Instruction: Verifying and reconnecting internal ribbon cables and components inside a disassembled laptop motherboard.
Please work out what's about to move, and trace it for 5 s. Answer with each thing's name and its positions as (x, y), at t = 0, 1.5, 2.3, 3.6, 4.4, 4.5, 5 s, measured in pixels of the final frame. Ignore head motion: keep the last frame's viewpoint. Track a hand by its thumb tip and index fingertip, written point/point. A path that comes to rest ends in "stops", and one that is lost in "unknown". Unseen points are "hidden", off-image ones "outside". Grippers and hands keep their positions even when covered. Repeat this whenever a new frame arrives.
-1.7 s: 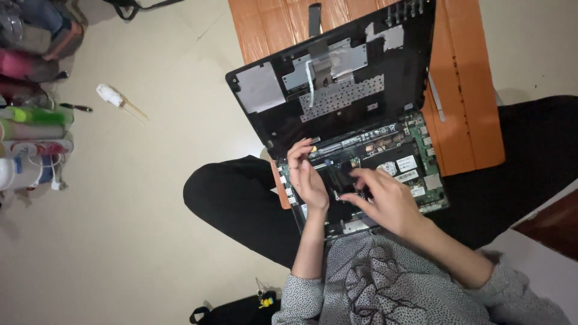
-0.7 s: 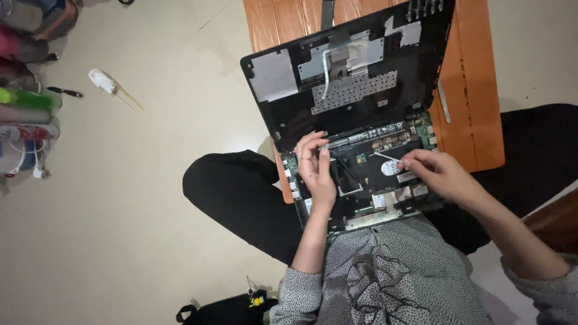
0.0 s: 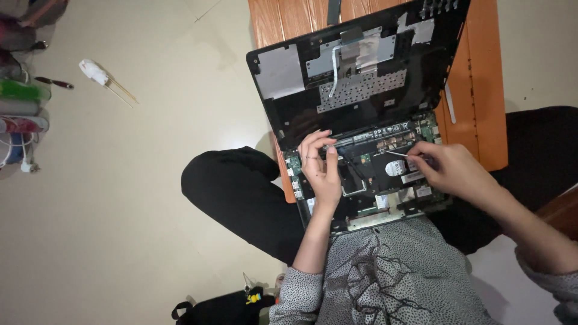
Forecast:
small flathead screwdriver: (411, 157) hidden (353, 150) outside (465, 186) (463, 181) (411, 158)
right hand: (416, 163)/(412, 162) (424, 158)/(410, 145) (401, 141)/(408, 157) (383, 149)/(386, 143) (459, 206)/(459, 203) (460, 198)/(454, 196) (414, 171)/(410, 164)

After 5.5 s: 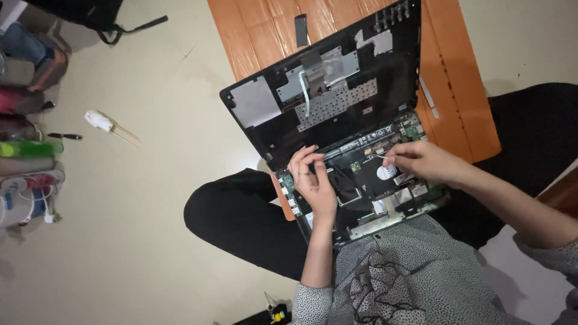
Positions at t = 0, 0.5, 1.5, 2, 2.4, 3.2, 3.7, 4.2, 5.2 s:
small flathead screwdriver: (390, 159) (393, 159) (389, 157) hidden hidden hidden hidden (397, 169) hidden
right hand: (391, 161)/(388, 168) (392, 165)/(390, 165) (391, 160)/(389, 158) (404, 166)/(398, 161) (396, 169)/(398, 162) (402, 163)/(401, 163) (402, 166)/(392, 163) (389, 162)/(381, 175) (393, 161)/(394, 167)

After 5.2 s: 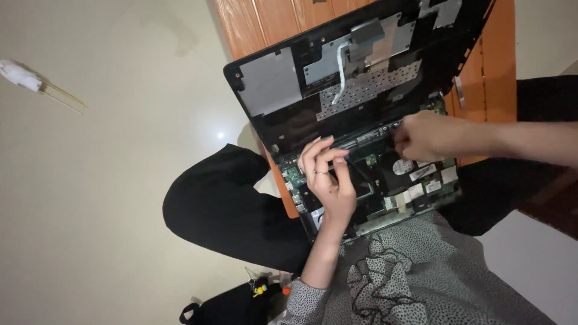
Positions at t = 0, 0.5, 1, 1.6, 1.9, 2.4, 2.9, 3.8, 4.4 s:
right hand: (406, 151)/(405, 157) (412, 159)/(409, 157) (411, 158)/(403, 170) (408, 151)/(404, 164) (413, 154)/(406, 161) (427, 153)/(417, 155) (430, 150)/(408, 142) (417, 163)/(415, 160) (411, 158)/(407, 138)

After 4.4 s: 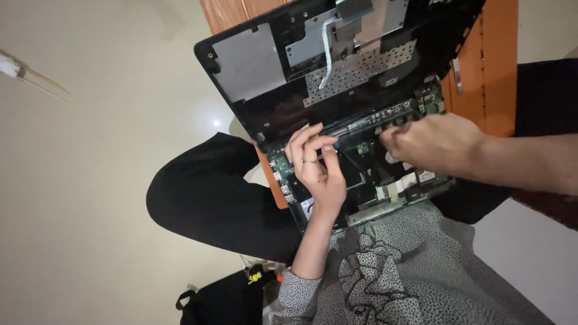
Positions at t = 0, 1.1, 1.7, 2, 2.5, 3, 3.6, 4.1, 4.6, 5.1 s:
small flathead screwdriver: hidden (409, 147) (409, 144) (405, 142) hidden hidden hidden (445, 127) (501, 118) (554, 82)
black ribbon cable with blue tab: (350, 162) (349, 167) (349, 162) (348, 163) (346, 162) (344, 161) (347, 161) (358, 161) (369, 155) (372, 154)
left hand: (329, 146)/(335, 140) (328, 148)/(334, 141) (329, 144)/(335, 139) (329, 145)/(335, 138) (321, 140)/(336, 140) (320, 139)/(334, 138) (325, 152)/(334, 136) (329, 144)/(342, 133) (328, 133)/(339, 126) (324, 137)/(333, 125)
right hand: (402, 150)/(399, 130) (415, 145)/(405, 157) (410, 139)/(402, 154) (410, 141)/(407, 154) (409, 141)/(403, 145) (411, 150)/(410, 143) (423, 140)/(401, 123) (442, 137)/(440, 108) (503, 118)/(496, 108) (535, 97)/(549, 67)

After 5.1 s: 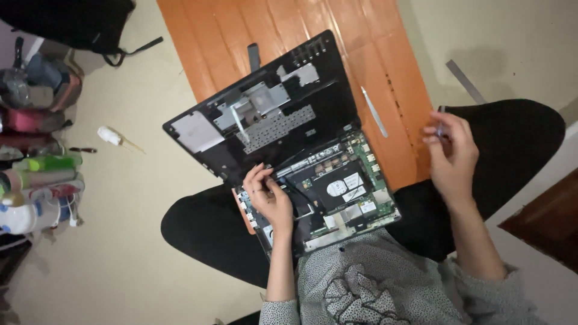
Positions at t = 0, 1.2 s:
left hand: (269, 181)/(272, 172) (232, 223)/(219, 202)
right hand: (431, 139)/(432, 115) (361, 172)/(355, 166)

